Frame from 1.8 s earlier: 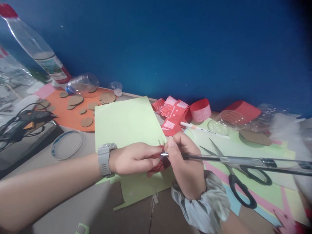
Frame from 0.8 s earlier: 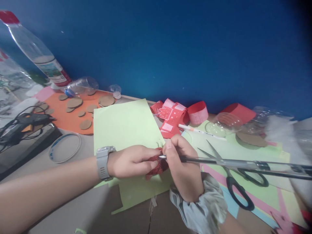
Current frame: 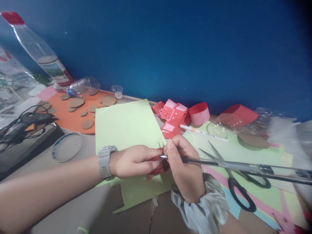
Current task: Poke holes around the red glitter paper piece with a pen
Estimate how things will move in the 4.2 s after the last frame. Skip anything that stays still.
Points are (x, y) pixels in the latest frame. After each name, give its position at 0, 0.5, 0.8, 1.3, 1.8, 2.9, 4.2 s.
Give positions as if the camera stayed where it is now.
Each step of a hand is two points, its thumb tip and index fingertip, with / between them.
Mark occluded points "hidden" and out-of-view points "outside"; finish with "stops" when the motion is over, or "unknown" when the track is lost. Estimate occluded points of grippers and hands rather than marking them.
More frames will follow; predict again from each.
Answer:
clear black pen: (234, 166) (235, 164) (235, 165) (239, 180) (236, 170) (232, 167) (232, 167)

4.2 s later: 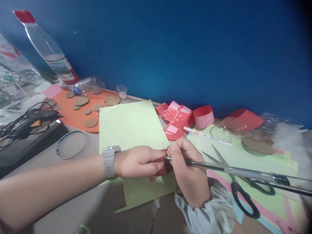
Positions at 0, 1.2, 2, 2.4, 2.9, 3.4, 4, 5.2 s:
left hand: (163, 167)/(158, 173) (165, 159)/(160, 169) (163, 159)/(159, 170) (162, 160)/(159, 171) (163, 160)/(159, 171) (165, 158)/(160, 170) stops

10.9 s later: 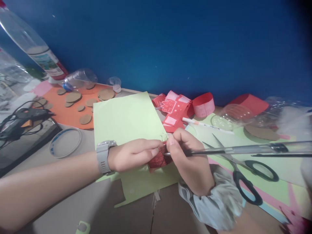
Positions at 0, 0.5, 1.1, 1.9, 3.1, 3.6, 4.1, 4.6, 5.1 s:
clear black pen: (238, 150) (239, 147) (238, 151) (239, 149) (245, 147) (245, 145) (249, 154) (245, 147) (245, 148)
left hand: (161, 150)/(156, 165) (161, 149)/(159, 165) (161, 149)/(156, 165) (161, 149)/(156, 165) (160, 149)/(157, 166) (161, 149)/(158, 165) (160, 146)/(158, 161) (159, 165)/(156, 164) (160, 164)/(157, 165)

